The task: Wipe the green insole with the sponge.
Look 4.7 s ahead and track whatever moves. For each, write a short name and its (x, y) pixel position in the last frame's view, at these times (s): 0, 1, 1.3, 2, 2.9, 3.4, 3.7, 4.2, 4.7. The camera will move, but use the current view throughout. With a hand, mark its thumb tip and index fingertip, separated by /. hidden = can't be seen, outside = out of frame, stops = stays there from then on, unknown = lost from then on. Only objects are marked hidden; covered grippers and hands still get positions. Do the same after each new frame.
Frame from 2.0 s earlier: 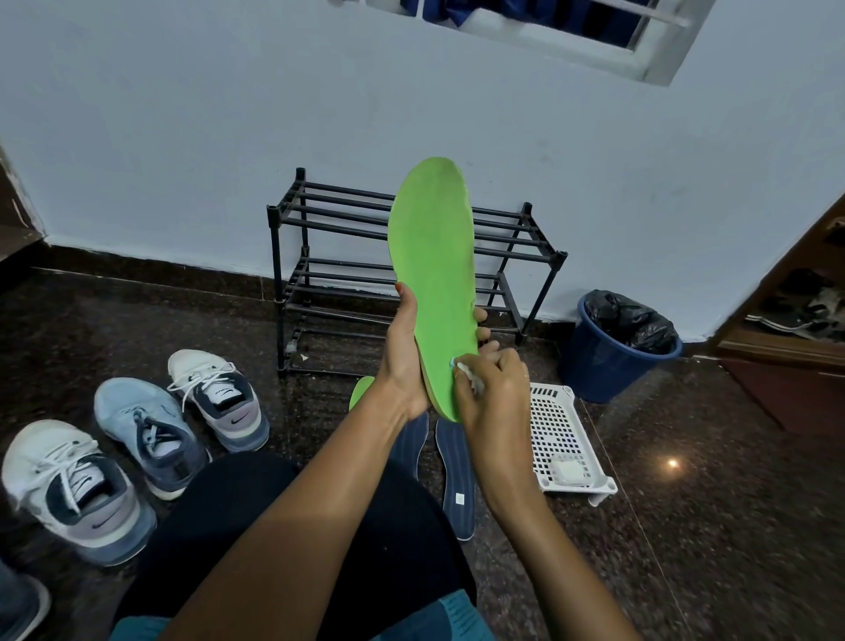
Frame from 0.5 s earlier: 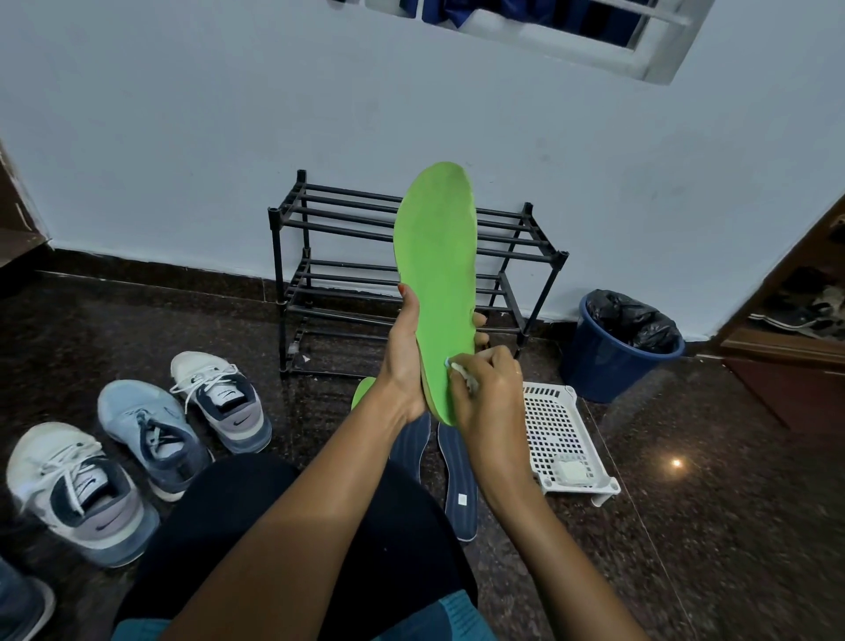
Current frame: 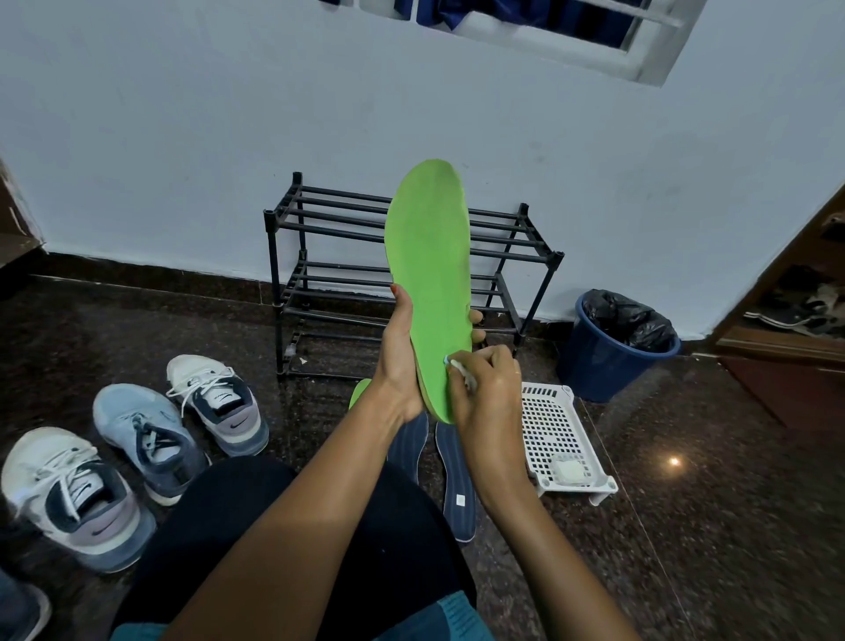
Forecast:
small white-blue sponge: (461, 371) (451, 396) (469, 377) (465, 386) (444, 406) (446, 402) (464, 399) (454, 408) (448, 413)
right hand: (457, 371)/(449, 359) (448, 394)/(438, 382) (463, 379)/(456, 367) (463, 390)/(455, 377) (441, 404)/(428, 396) (445, 399)/(432, 393) (463, 398)/(454, 392) (456, 406)/(447, 403) (455, 421)/(441, 411)

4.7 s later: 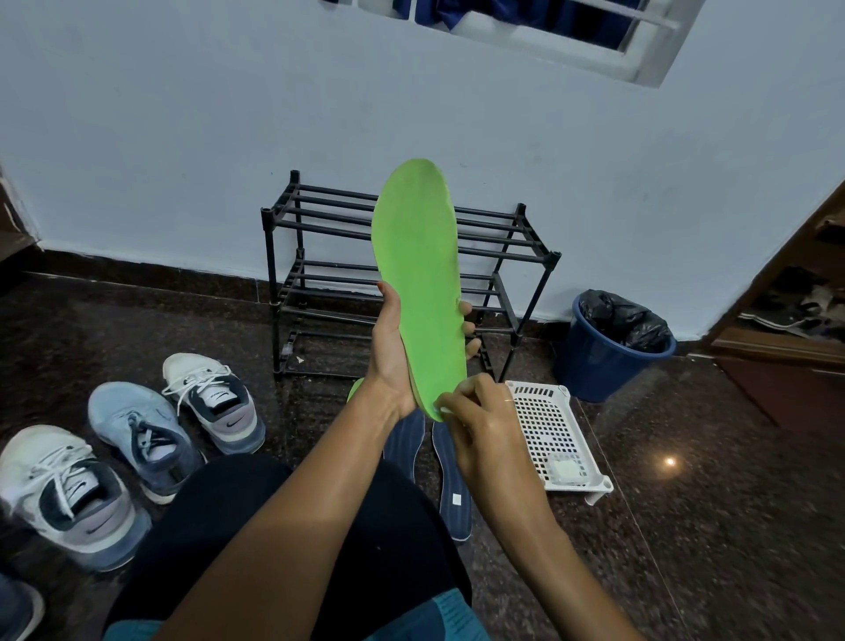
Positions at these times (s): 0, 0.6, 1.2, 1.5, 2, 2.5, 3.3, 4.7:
small white-blue sponge: (444, 411) (442, 413) (439, 411) (458, 393) (460, 393) (441, 405) (456, 383) (452, 379)
left hand: (389, 277)/(472, 299) (389, 277)/(471, 299) (390, 277)/(473, 298) (392, 277)/(477, 299) (394, 276)/(483, 302) (393, 275)/(482, 299) (397, 277)/(488, 306) (395, 277)/(479, 304)
right hand: (451, 420)/(437, 409) (449, 415)/(436, 409) (439, 410)/(425, 405) (461, 396)/(455, 397) (456, 394)/(448, 391) (433, 400)/(423, 393) (452, 383)/(442, 373) (449, 384)/(443, 369)

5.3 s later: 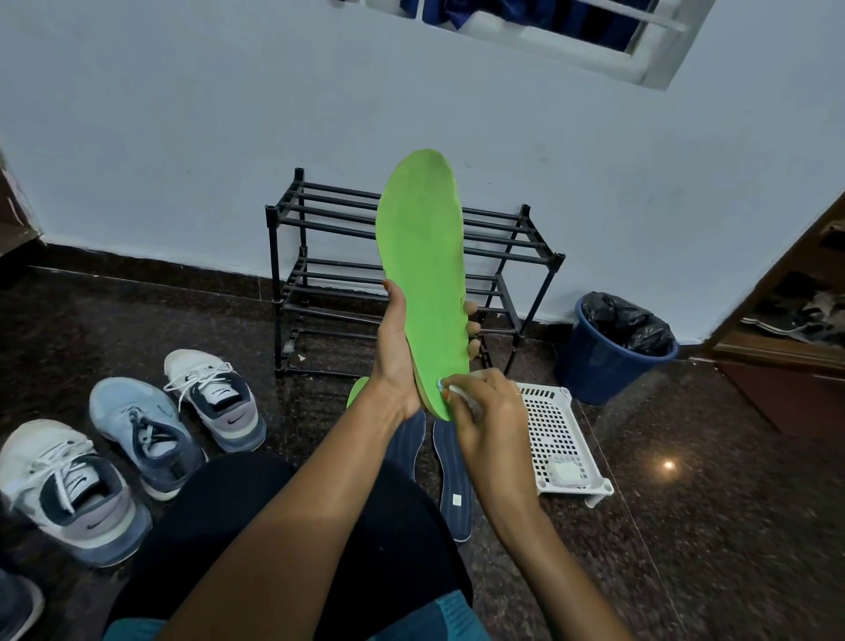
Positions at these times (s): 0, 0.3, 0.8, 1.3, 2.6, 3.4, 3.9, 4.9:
green insole: (429, 282) (429, 281) (435, 275) (377, 316) (307, 433) (305, 423) stops
green insole: (357, 391) (357, 391) (357, 391) (357, 391) (357, 391) (356, 374) (365, 374) (440, 324)
small white-blue sponge: (452, 389) (452, 406) (485, 366) (411, 386) (319, 482) (376, 453) (384, 450) (472, 367)
left hand: (394, 277)/(481, 300) (393, 275)/(474, 295) (410, 280)/(466, 293) (382, 345)/(380, 328) (306, 456)/(291, 447) (349, 449)/(344, 439) (358, 459)/(351, 444) (367, 231)/(433, 261)
right hand: (454, 395)/(441, 381) (434, 402)/(425, 396) (466, 359)/(462, 349) (398, 382)/(394, 378) (314, 480)/(313, 480) (371, 448)/(372, 448) (379, 445)/(377, 449) (460, 355)/(453, 360)

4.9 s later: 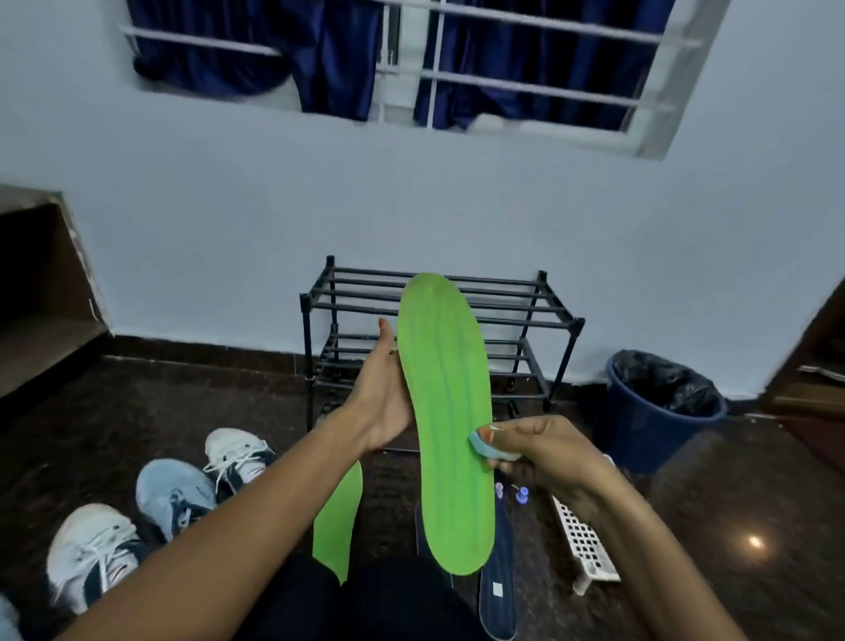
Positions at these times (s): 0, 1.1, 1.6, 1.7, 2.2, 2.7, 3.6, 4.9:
green insole: (450, 412) (470, 491) (471, 492) (470, 494) (473, 502) (472, 511) (476, 516) (477, 515)
small white-blue sponge: (491, 447) (455, 363) (443, 373) (440, 369) (434, 378) (426, 388) hidden hidden
left hand: (387, 321)/(448, 344) (416, 366)/(467, 370) (402, 353)/(459, 364) (400, 351)/(460, 362) (391, 346)/(460, 361) (402, 350)/(458, 365) (405, 357)/(460, 371) (424, 366)/(479, 388)
right hand: (478, 435)/(472, 440) (437, 367)/(444, 355) (433, 374)/(433, 360) (434, 372)/(430, 350) (418, 375)/(409, 367) (412, 382)/(403, 377) (421, 394)/(409, 391) (447, 383)/(443, 374)

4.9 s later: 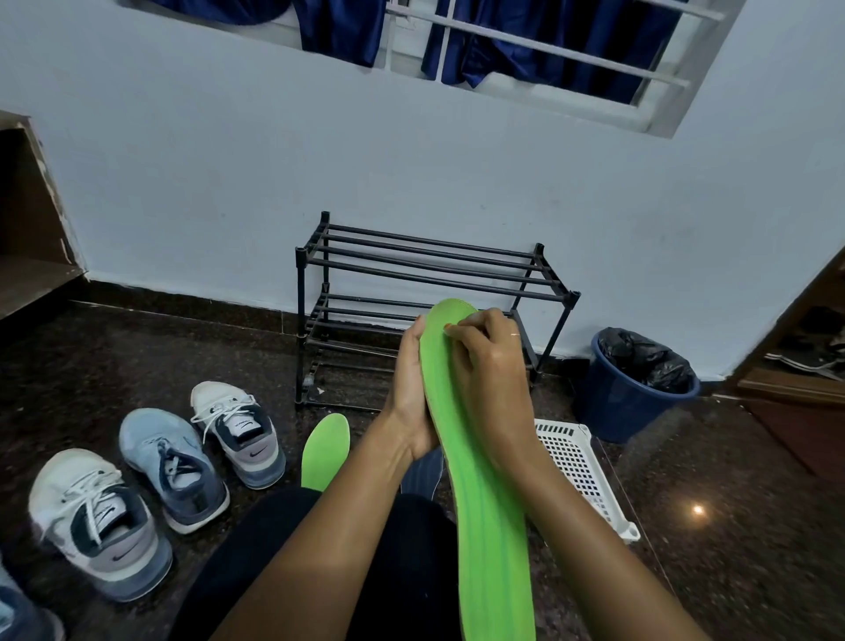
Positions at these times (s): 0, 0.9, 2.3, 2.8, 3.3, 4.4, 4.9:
left hand: (432, 323)/(488, 348) (427, 320)/(485, 343) (419, 315)/(482, 339) (423, 307)/(477, 311) (407, 298)/(478, 303) (396, 300)/(474, 304) (391, 303)/(477, 304)
right hand: (458, 341)/(453, 332) (467, 336)/(460, 329) (446, 356)/(439, 350) (441, 363)/(427, 351) (434, 352)/(424, 346) (437, 360)/(425, 355) (436, 362)/(424, 357)

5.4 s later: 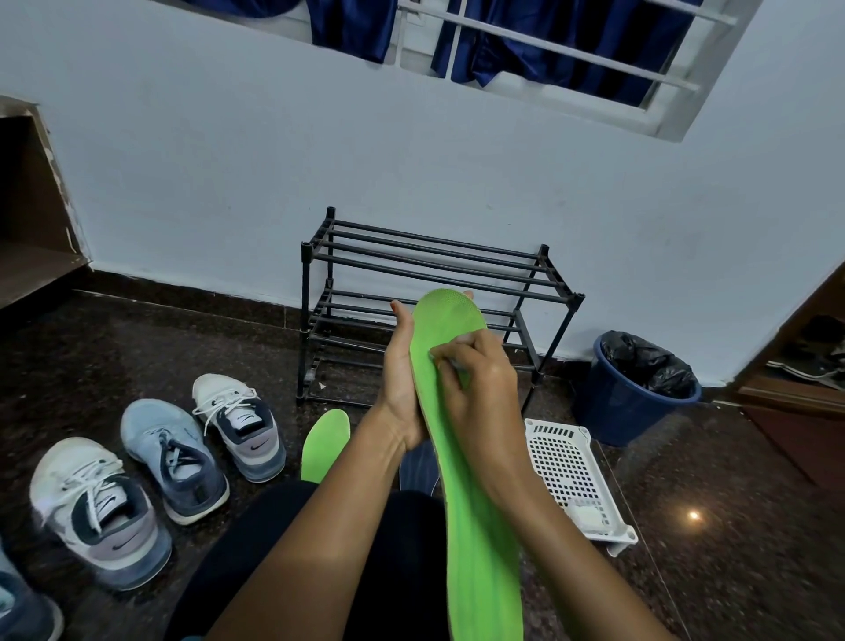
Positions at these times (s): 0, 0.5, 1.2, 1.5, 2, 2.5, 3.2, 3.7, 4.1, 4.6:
small white-blue sponge: hidden hidden hidden hidden hidden (437, 365) (457, 367) (470, 369) (471, 357) (464, 343)
right hand: (441, 357)/(430, 350) (441, 357)/(430, 349) (433, 367)/(419, 359) (436, 363)/(422, 356) (424, 370)/(409, 363) (437, 366)/(425, 359) (443, 360)/(459, 357) (456, 365)/(476, 365) (459, 351)/(476, 352) (460, 344)/(455, 338)

